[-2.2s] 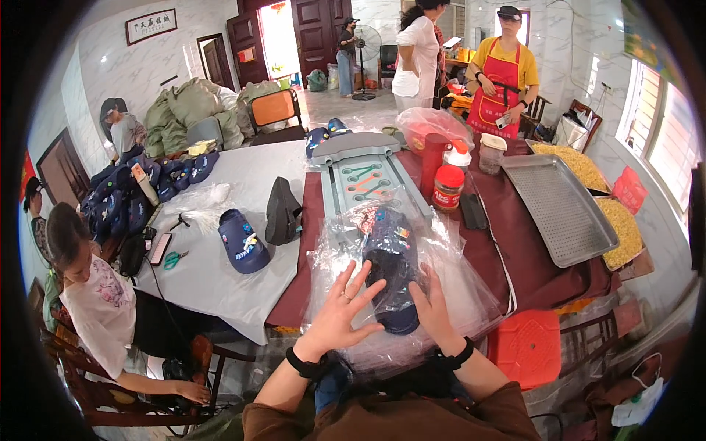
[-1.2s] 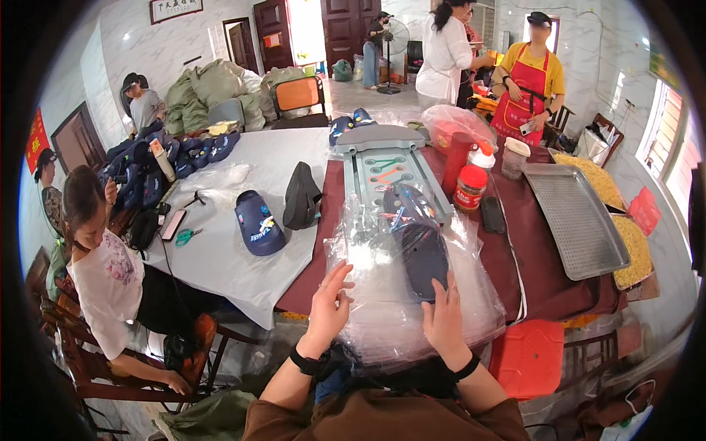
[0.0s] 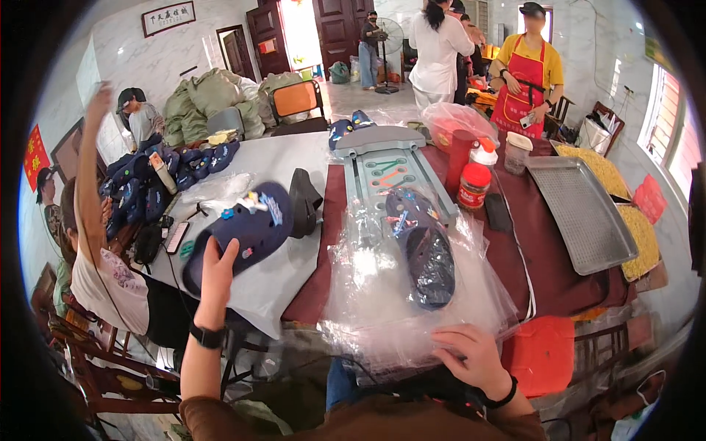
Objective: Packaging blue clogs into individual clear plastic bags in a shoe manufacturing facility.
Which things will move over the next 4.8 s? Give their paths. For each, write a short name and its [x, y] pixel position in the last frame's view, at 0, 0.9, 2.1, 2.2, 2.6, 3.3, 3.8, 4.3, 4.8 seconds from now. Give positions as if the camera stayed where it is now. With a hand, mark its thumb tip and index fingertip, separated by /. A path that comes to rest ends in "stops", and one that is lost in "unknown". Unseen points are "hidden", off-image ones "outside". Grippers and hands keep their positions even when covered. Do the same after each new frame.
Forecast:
navy blue clog with charms: [240, 237] [447, 286] [452, 330] [457, 327] [419, 318] [399, 305] [378, 296] [385, 297] [392, 299]
clear plastic bag: [397, 243] [397, 243] [407, 253] [411, 253] [410, 253] [396, 251] [398, 259] [399, 259] [407, 262]
left hand: [234, 238]/[232, 229] [414, 297]/[437, 292] [382, 284]/[383, 276] [389, 285]/[393, 278] [394, 300]/[399, 291] [371, 307]/[375, 286] [375, 326]/[369, 304] [377, 328]/[357, 303] [384, 317]/[360, 294]
right hand: [438, 357]/[437, 334] [501, 341]/[453, 325] [472, 400]/[478, 372] [464, 395]/[469, 365] [427, 388]/[422, 355] [405, 377]/[405, 348] [389, 345]/[387, 321] [423, 319]/[423, 303] [432, 323]/[434, 307]

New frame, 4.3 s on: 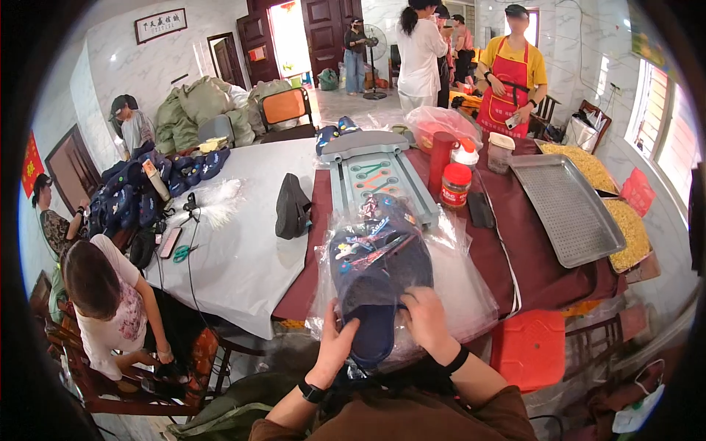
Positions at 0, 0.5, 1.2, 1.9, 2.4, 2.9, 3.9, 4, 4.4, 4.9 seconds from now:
navy blue clog with charms: [404, 240] [404, 240] [404, 240] [404, 240] [404, 240] [404, 240] [404, 240] [404, 240] [404, 240] [391, 213]
navy blue clog with charms: [367, 292] [374, 294] [409, 304] [393, 259] [426, 247] [374, 285] [397, 299] [396, 299] [396, 300] [400, 304]
clear plastic bag: [377, 254] [385, 256] [407, 255] [383, 211] [350, 209] [370, 201] [370, 201] [370, 201] [370, 201] [374, 207]
left hand: [360, 322]/[341, 299] [366, 310]/[343, 289] [371, 300]/[360, 282] [342, 203]/[338, 199] [320, 193]/[309, 190] [375, 312]/[364, 273] [386, 297]/[352, 266] [385, 296]/[351, 267] [385, 292]/[361, 265] [397, 237]/[391, 239]
right hand: [405, 312]/[403, 296] [413, 315]/[413, 299] [448, 367]/[448, 351] [432, 325]/[426, 318] [460, 357]/[476, 337] [411, 378]/[419, 368] [393, 311]/[405, 259] [394, 325]/[418, 260] [396, 345]/[424, 277] [403, 326]/[437, 276]

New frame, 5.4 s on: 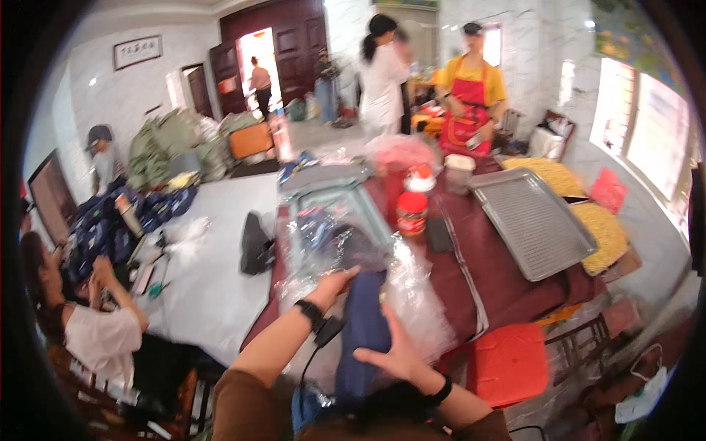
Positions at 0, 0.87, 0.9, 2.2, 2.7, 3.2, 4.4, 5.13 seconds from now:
navy blue clog with charms: [340, 243] [305, 249] [304, 248] [315, 287] [326, 289] [329, 291] [336, 297] [336, 290]
navy blue clog with charms: [364, 331] [349, 342] [351, 342] [353, 298] [361, 299] [366, 290] [374, 282] [374, 284]
clear plastic bag: [331, 240] [300, 238] [299, 237] [334, 228] [333, 227] [333, 227] [328, 219] [335, 222]
left hand: [352, 267]/[355, 273] [309, 256]/[307, 256] [306, 256]/[306, 256] [311, 301]/[326, 295] [323, 312]/[322, 297] [331, 313]/[320, 298] [353, 269]/[364, 250] [339, 284]/[310, 256]
right hand: [355, 355]/[384, 306] [370, 359]/[377, 319] [373, 359]/[381, 319] [385, 315]/[383, 284] [350, 330]/[360, 316] [343, 317]/[360, 286] [362, 322]/[377, 281] [363, 332]/[378, 293]

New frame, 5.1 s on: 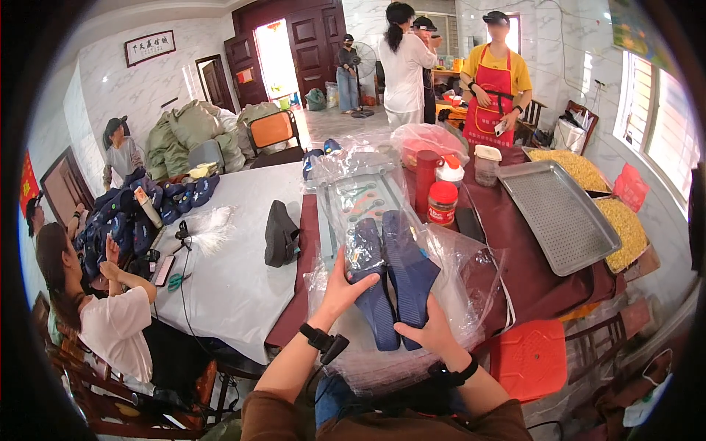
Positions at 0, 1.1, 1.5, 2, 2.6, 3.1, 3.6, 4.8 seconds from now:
navy blue clog with charms: [371, 281] [378, 293] [378, 299] [371, 283] [350, 244] [353, 240] [345, 233] [365, 246]
navy blue clog with charms: [410, 276] [423, 287] [415, 282] [407, 271] [386, 239] [388, 229] [379, 229] [403, 239]
clear plastic bag: [370, 212] [366, 215] [383, 248] [380, 247] [363, 237] [368, 233] [361, 225] [385, 236]
left hand: [374, 275]/[343, 246] [346, 264]/[370, 265] [347, 275]/[376, 284] [337, 277]/[374, 287] [348, 303]/[331, 285] [349, 286]/[340, 272] [366, 277]/[341, 257] [363, 297]/[349, 294]
right hand: [397, 324]/[414, 285] [407, 333]/[431, 286] [401, 321]/[426, 276] [385, 351]/[412, 294] [372, 304]/[386, 267] [381, 280]/[395, 253] [378, 277]/[384, 253] [395, 302]/[421, 261]

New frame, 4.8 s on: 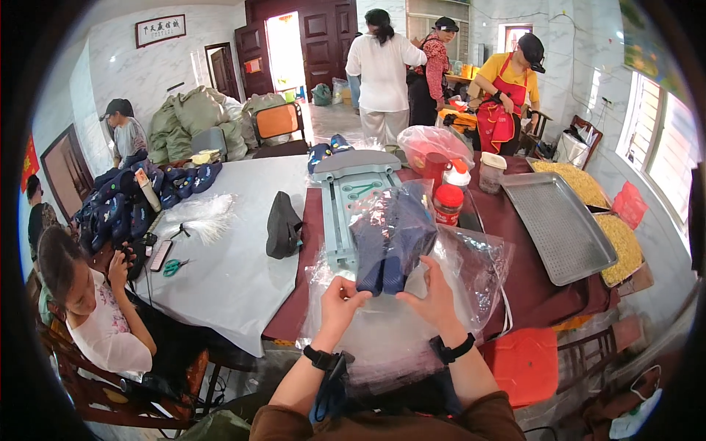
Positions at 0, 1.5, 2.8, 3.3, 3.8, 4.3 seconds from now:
navy blue clog with charms: [371, 243] [378, 305] [373, 309] [364, 303] [364, 303] [377, 286]
navy blue clog with charms: [408, 238] [416, 289] [409, 293] [406, 290] [406, 290] [416, 280]
clear plastic bag: [390, 234] [395, 284] [390, 288] [384, 290] [384, 290] [393, 279]
green woven sack: hidden [253, 438] [223, 424] [234, 425] [224, 421] [224, 421]
left hand: [365, 293]/[352, 290] [229, 380]/[218, 389] [212, 384]/[216, 379] [231, 397]/[230, 397] [369, 377]/[349, 315] [389, 358]/[371, 314]
right hand: [398, 299]/[426, 260] [433, 348]/[451, 306] [423, 349]/[436, 307] [414, 353]/[431, 310] [405, 366]/[442, 309] [392, 357]/[425, 309]

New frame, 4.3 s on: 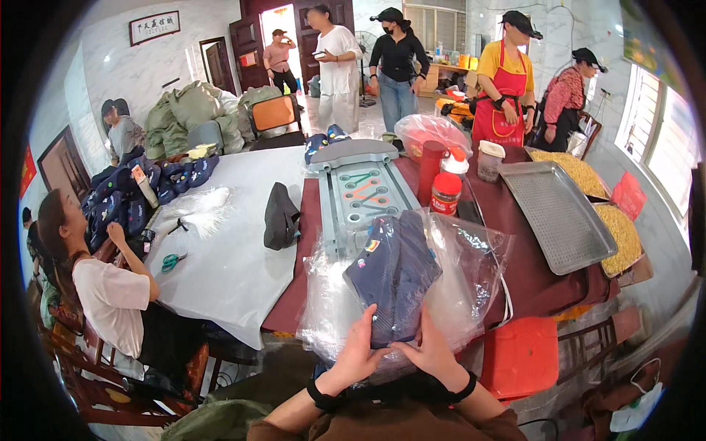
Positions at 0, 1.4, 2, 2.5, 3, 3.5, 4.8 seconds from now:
navy blue clog with charms: [375, 278] [357, 254] [356, 262] [359, 272] stops
navy blue clog with charms: [415, 271] [392, 243] [398, 254] [399, 266] stops
clear plastic bag: [392, 270] [372, 243] [377, 256] [378, 265] stops
left hand: [389, 351]/[369, 306] [381, 320]/[349, 285] [378, 331]/[356, 310] [376, 344]/[349, 323] [376, 341]/[336, 294] [371, 334]/[343, 305] [366, 335]/[342, 310]
right hand: [391, 350]/[424, 301] [389, 311]/[404, 288] [384, 324]/[402, 308] [388, 340]/[406, 313] [412, 326]/[419, 287] [399, 333]/[408, 301] [384, 339]/[397, 333]

